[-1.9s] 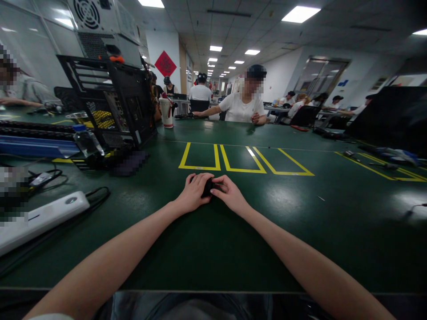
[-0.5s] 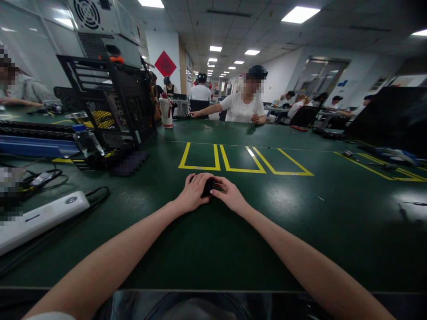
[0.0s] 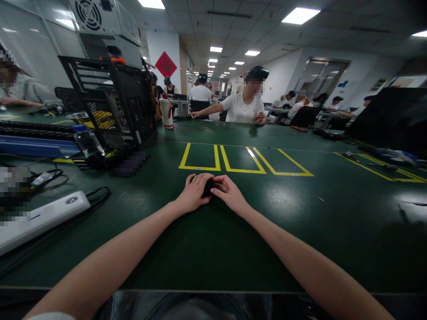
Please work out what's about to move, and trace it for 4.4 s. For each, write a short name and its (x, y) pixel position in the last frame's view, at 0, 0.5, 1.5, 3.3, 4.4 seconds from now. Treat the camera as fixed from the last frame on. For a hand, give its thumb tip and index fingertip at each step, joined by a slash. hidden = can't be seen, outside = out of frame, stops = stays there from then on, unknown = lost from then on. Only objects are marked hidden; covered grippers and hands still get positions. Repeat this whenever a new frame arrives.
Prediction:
black computer mouse: (207, 188) (208, 188) (210, 188) (118, 311) (87, 230)
right hand: (213, 191)/(214, 181) (213, 193)/(214, 181) (218, 194)/(215, 180) outside/(135, 274) (230, 194)/(229, 189)

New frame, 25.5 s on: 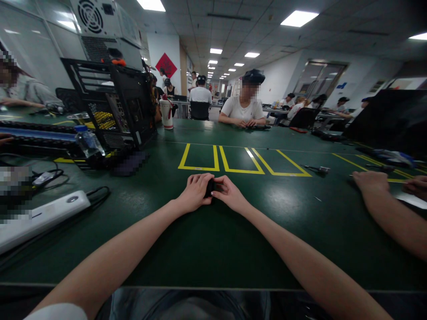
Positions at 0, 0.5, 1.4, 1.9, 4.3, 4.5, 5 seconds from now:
black computer mouse: (209, 188) (209, 187) (210, 187) (209, 187) hidden (166, 310) (82, 231)

